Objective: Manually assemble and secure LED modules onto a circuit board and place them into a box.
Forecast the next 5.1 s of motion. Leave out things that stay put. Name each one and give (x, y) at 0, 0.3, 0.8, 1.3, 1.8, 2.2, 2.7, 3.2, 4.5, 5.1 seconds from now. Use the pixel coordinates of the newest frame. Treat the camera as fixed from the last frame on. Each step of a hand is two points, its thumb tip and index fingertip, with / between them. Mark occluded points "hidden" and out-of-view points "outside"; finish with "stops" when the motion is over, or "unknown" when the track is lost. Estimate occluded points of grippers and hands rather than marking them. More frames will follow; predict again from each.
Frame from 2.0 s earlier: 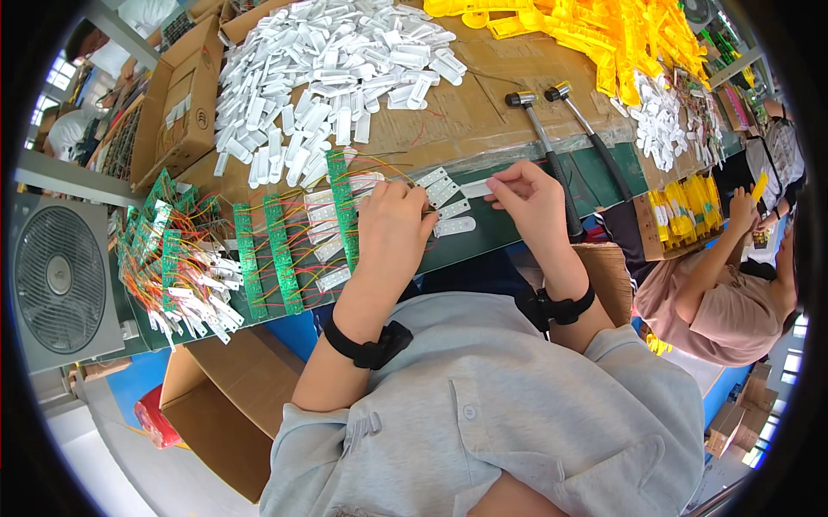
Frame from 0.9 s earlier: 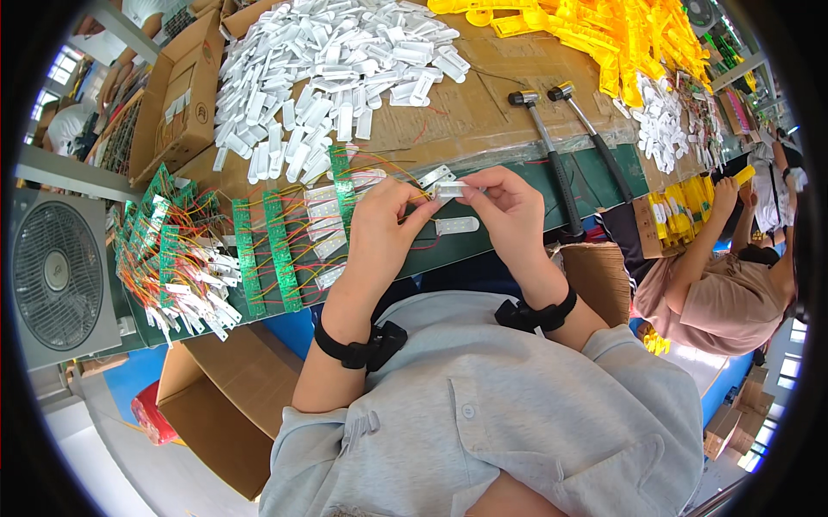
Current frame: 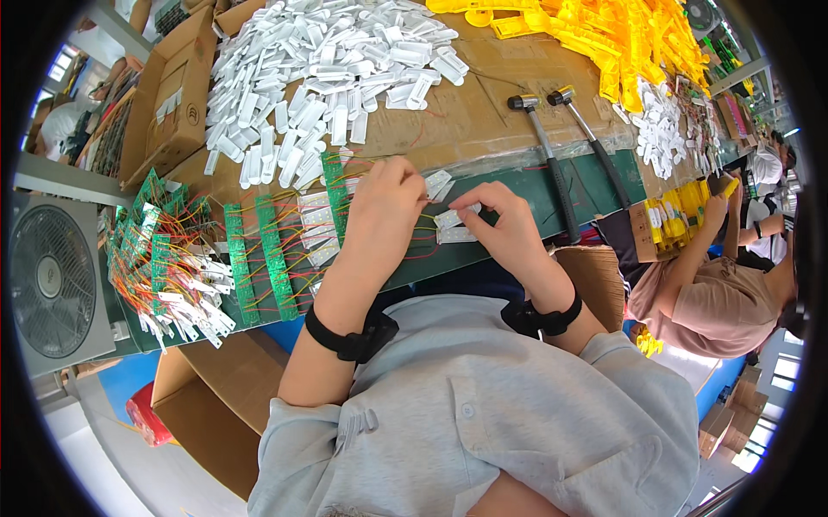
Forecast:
white wired LED module: (442, 191) (436, 185) (436, 186) (443, 201) (428, 211) (427, 202) (420, 191) (431, 221) (441, 199) (441, 199)
white wired LED module: (436, 181) (436, 181) (436, 181) (436, 181) (436, 181) (436, 181) (436, 181) (436, 181) (436, 164) (421, 174)
white plastic LED cover: hidden hidden (433, 99) (452, 210) (431, 212) (428, 203) (421, 191) (432, 221) hidden hidden
white plastic LED cover: hidden hidden (417, 116) (417, 116) (417, 116) (417, 116) (417, 116) (417, 116) (445, 167) (425, 175)
left hand: (420, 204)/(419, 196) (413, 188)/(407, 183) (428, 198)/(415, 204) (432, 223)/(422, 201) (420, 219)/(412, 192) (407, 202)/(398, 180) (405, 207)/(396, 182) (402, 184)/(406, 171) (418, 176)/(400, 157) (412, 186)/(394, 164)
right hand: (464, 214)/(457, 206) (458, 185)/(461, 176) (428, 115)/(446, 90) (465, 192)/(449, 207) (439, 217)/(433, 223) (441, 205)/(435, 191) (438, 194)/(432, 183) (447, 213)/(438, 207) (453, 178)/(442, 147) (430, 185)/(422, 169)

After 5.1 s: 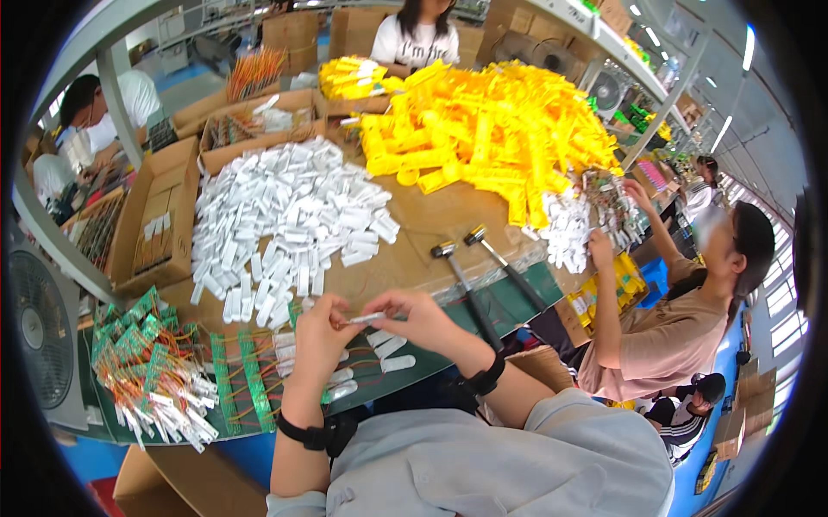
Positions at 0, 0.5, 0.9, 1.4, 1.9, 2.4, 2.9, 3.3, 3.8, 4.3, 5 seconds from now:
white wired LED module: (366, 317) (363, 324) (359, 320) (354, 310) (374, 301) (381, 300) stops
white wired LED module: hidden hidden hidden hidden hidden (341, 297) (354, 301) (350, 303) (352, 321) (354, 300) (364, 280)
white plastic LED cover: (369, 317) (365, 324) (357, 321) (349, 310) (372, 302) hidden hidden hidden hidden hidden hidden
white plastic LED cover: hidden hidden hidden hidden hidden hidden (374, 239) (359, 296) (354, 320) (355, 300) hidden
left hand: (361, 326)/(345, 309) (350, 325)/(340, 314) (341, 325)/(333, 316) (326, 312)/(321, 315) (307, 293)/(317, 325) (328, 308)/(334, 298) (344, 315)/(335, 303) (343, 320)/(330, 305) (343, 328)/(331, 308) (333, 319)/(326, 309) (226, 362)/(226, 357)
right hand: (374, 324)/(367, 312) (374, 321)/(368, 305) (366, 319)/(366, 311) (359, 308)/(359, 302) (383, 298)/(375, 292) (367, 249)/(371, 239) (371, 250)/(374, 245) (358, 292)/(350, 295) (350, 326)/(348, 320) (352, 301)/(348, 294) (361, 253)/(364, 250)

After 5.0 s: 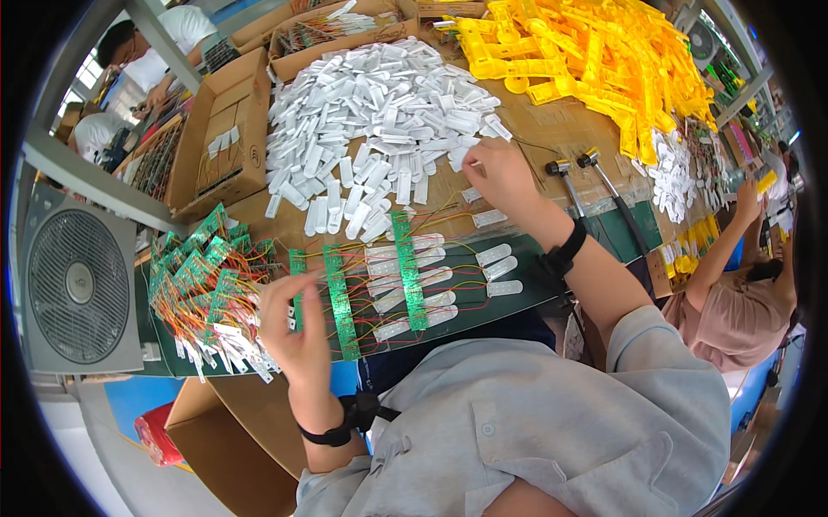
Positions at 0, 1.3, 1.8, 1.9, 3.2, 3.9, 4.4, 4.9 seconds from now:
left hand: (308, 287)/(309, 281) (271, 333)/(268, 328) (273, 333)/(273, 329) (275, 334)/(274, 331) (280, 337)/(280, 334) (277, 336)/(278, 334) (268, 331)/(269, 328) (264, 326)/(262, 323)
right hand: (468, 162)/(471, 160) (462, 155)/(473, 150) (470, 144)/(471, 136) (459, 129)/(457, 124) (393, 125)/(394, 112) (524, 132)/(521, 125) (559, 179)/(558, 167) (537, 185)/(545, 179)

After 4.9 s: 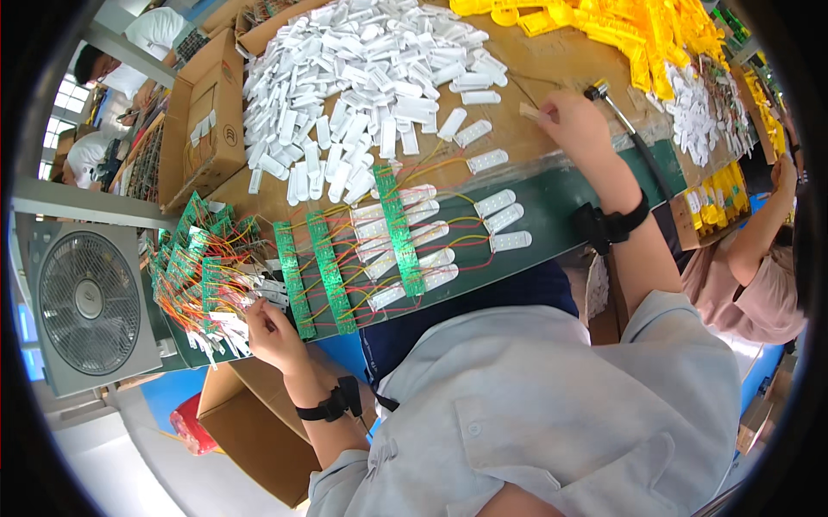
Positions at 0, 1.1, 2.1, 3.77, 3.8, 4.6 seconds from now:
black-handled mallet: (587, 140) (587, 140) (587, 140) (587, 140) (587, 140) (600, 184)
white wired LED module: (511, 240) (496, 246) (499, 255) (505, 252) stops
strip of clear tape: (532, 114) (495, 279) (503, 280) hidden hidden hidden
left hand: (263, 305)/(262, 302) (467, 269)/(476, 257) (479, 275)/(480, 254) (484, 273)/(485, 262) stops
right hand: (541, 123)/(549, 116) (511, 283)/(507, 269) (512, 288)/(507, 269) (532, 222)/(539, 208) (540, 203)/(550, 189) (613, 200)/(617, 197)

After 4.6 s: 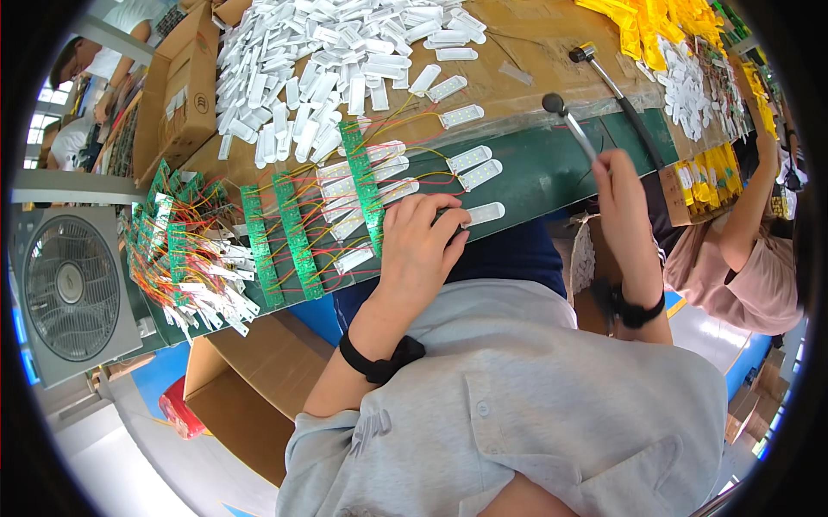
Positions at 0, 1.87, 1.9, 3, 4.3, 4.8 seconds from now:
white wired LED module: (480, 174) (480, 174) (480, 174) (477, 176) (469, 190) (464, 187)
left hand: (462, 235)/(464, 222) (467, 232)/(461, 212) (467, 230)/(461, 212) (462, 228)/(462, 221) (454, 212)/(453, 176) (454, 210)/(453, 180)
right hand: (600, 163)/(604, 160) (592, 155)/(590, 139) (591, 151)/(589, 136) (499, 180)/(499, 174) (481, 199)/(476, 185) (479, 196)/(476, 184)

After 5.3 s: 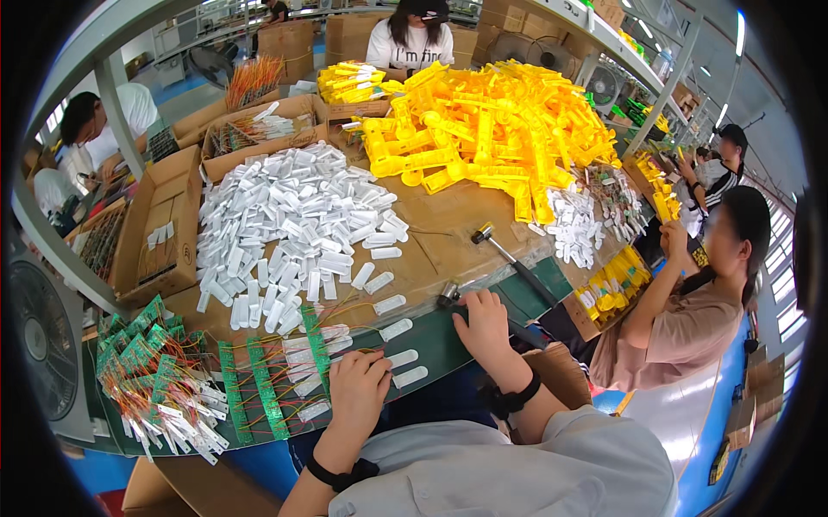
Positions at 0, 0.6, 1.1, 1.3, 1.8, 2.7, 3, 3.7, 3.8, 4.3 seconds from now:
black-handled mallet: (498, 322) (442, 347) (449, 354) (437, 364) (436, 347) (490, 325) stops
left hand: (389, 378)/(389, 366) (386, 373)/(388, 360) (389, 373)/(390, 360) (387, 374)/(385, 359) (386, 375)/(377, 345) (279, 373)/(270, 363) (221, 405)/(183, 387) (238, 411)/(199, 399) (238, 409)/(201, 395) (220, 496)/(183, 483)
right hand: (456, 315)/(461, 301) (438, 347)/(431, 328) (449, 356)/(441, 333) (438, 365)/(426, 347) (433, 355)/(423, 331) (417, 357)/(411, 347) (449, 315)/(453, 297) (445, 334)/(447, 321) (446, 335)/(448, 321) (528, 312)/(525, 297)

